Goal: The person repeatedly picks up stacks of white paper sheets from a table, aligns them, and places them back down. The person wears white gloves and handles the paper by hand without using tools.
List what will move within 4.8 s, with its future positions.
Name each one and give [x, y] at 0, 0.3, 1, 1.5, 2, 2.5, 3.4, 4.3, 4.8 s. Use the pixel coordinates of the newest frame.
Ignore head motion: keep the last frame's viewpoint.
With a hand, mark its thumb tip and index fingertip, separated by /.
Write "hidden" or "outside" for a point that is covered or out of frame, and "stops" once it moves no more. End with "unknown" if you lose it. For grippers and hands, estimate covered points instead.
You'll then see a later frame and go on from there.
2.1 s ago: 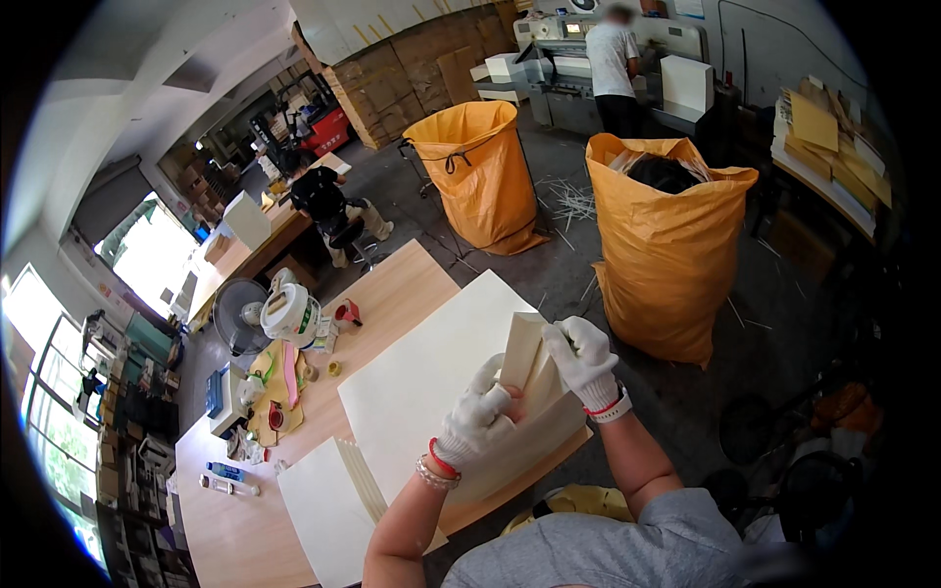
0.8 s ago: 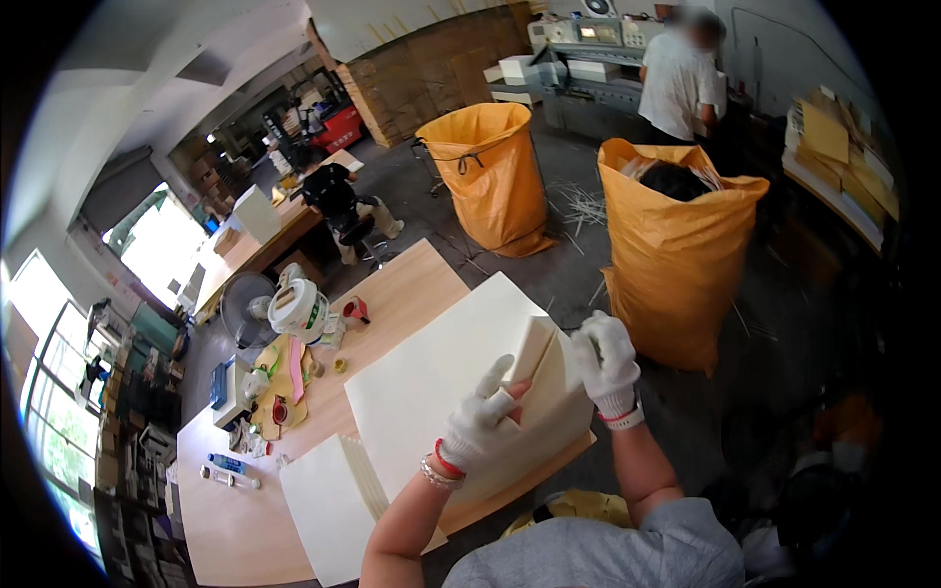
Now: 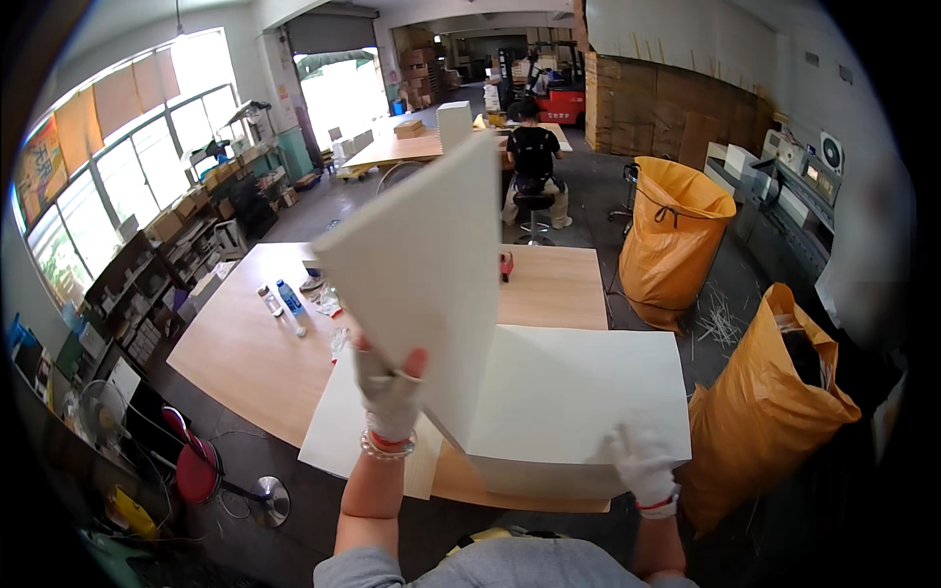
batch of white paper sheets: [423, 279] [375, 311] [339, 328] [361, 408] [363, 414] [359, 413] [393, 407] stops
left hand: [423, 351]/[390, 316] [336, 342]/[308, 320] [413, 363]/[402, 333] [311, 458]/[308, 445] [312, 452]/[306, 455] [308, 462]/[303, 453] [611, 453]/[618, 443] [606, 446]/[622, 422] [609, 451]/[624, 429]
right hand: [611, 439]/[616, 422] [483, 468]/[481, 445] [398, 440]/[399, 420] [398, 480]/[405, 445] [402, 491]/[401, 465] [411, 500]/[411, 469] [666, 425]/[682, 437] [677, 418]/[687, 400] [679, 418]/[688, 402]

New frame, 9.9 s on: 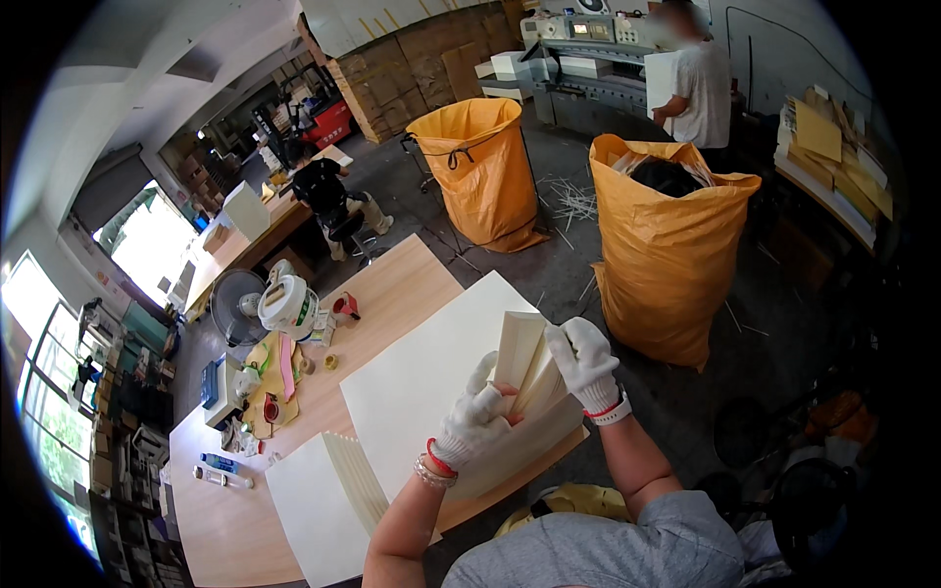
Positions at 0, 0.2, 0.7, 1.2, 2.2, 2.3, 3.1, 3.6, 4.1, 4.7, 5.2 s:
batch of white paper sheets: [440, 378] [440, 378] [442, 377] [443, 379] [443, 377] [441, 377] [443, 377] [448, 382] [280, 379] [205, 467] [320, 508]
left hand: [511, 413]/[513, 390] [505, 416]/[514, 391] [500, 415]/[514, 393] [508, 415]/[513, 398] [514, 414]/[513, 398] [512, 414]/[513, 397] [506, 413]/[514, 399] [527, 411]/[531, 381] [309, 448]/[281, 435] [274, 504]/[245, 509] [316, 533]/[296, 524]
right hand: [552, 345]/[548, 333] [550, 346]/[546, 335] [549, 343]/[545, 336] [548, 338]/[549, 340] [551, 337]/[549, 334] [551, 336]/[550, 337] [553, 334]/[557, 339] [539, 397]/[530, 385] [518, 399]/[504, 386] [384, 529]/[361, 494] [377, 532]/[379, 512]

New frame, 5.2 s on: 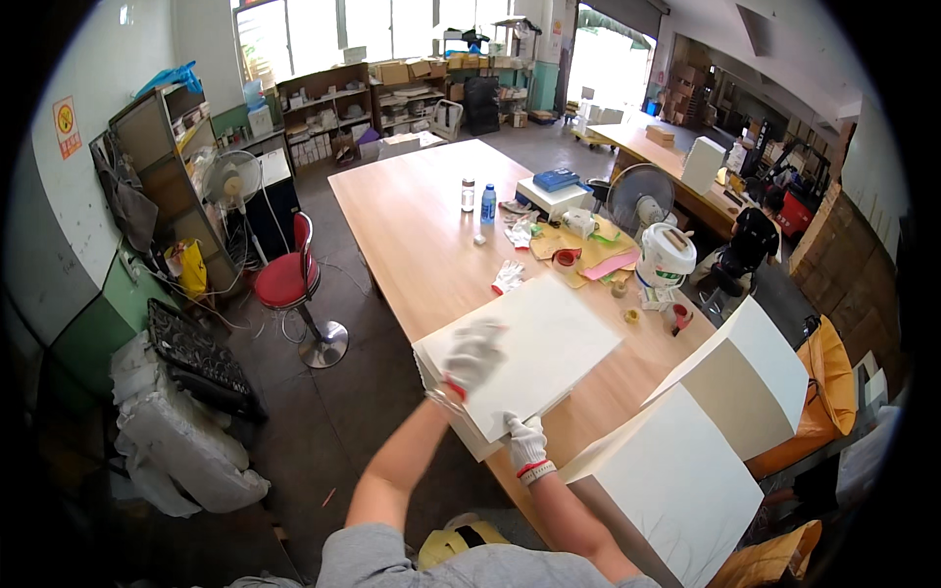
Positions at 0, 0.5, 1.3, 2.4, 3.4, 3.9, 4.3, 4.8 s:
batch of white paper sheets: [679, 488] [679, 488] [679, 488] [679, 488] [679, 488] [704, 479] stops
left hand: [496, 356]/[502, 333] [424, 362]/[430, 348] [394, 383]/[387, 356] [405, 543]/[399, 516] [648, 523]/[666, 525] [675, 544]/[681, 539] [679, 538]/[679, 538] [674, 545]/[689, 535]
right hand: [502, 415]/[519, 410] [475, 447]/[509, 421] [567, 516]/[581, 486] [674, 572]/[690, 567] [705, 578]/[700, 579] [730, 558]/[724, 564] [730, 560]/[738, 557] [732, 566]/[732, 562]

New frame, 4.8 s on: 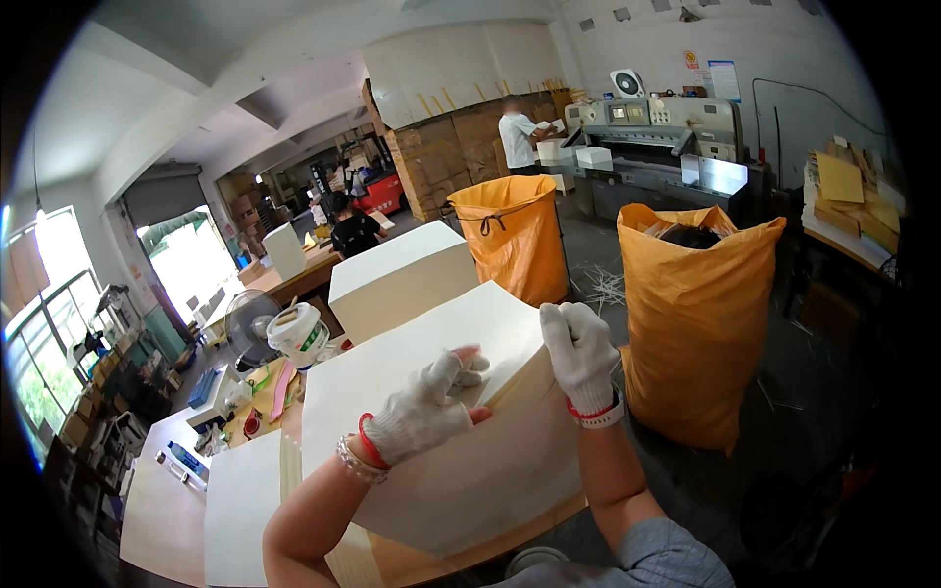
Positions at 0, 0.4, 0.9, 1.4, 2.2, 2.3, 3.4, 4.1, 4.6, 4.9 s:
left hand: [483, 412]/[470, 391] [485, 417]/[482, 391] [484, 418]/[486, 388] [484, 419]/[492, 391] [485, 413]/[494, 376] [485, 414]/[497, 371] [480, 407]/[494, 378] [487, 416]/[500, 374] [480, 409]/[486, 384] [483, 414]/[490, 391]
right hand: [545, 316]/[541, 316] [547, 318]/[542, 307] [547, 316]/[541, 313] [544, 322]/[543, 307] [547, 316]/[543, 315] [548, 317]/[543, 315] [548, 312]/[554, 335] [545, 314]/[553, 335] [546, 316]/[552, 334] [546, 313]/[559, 340]

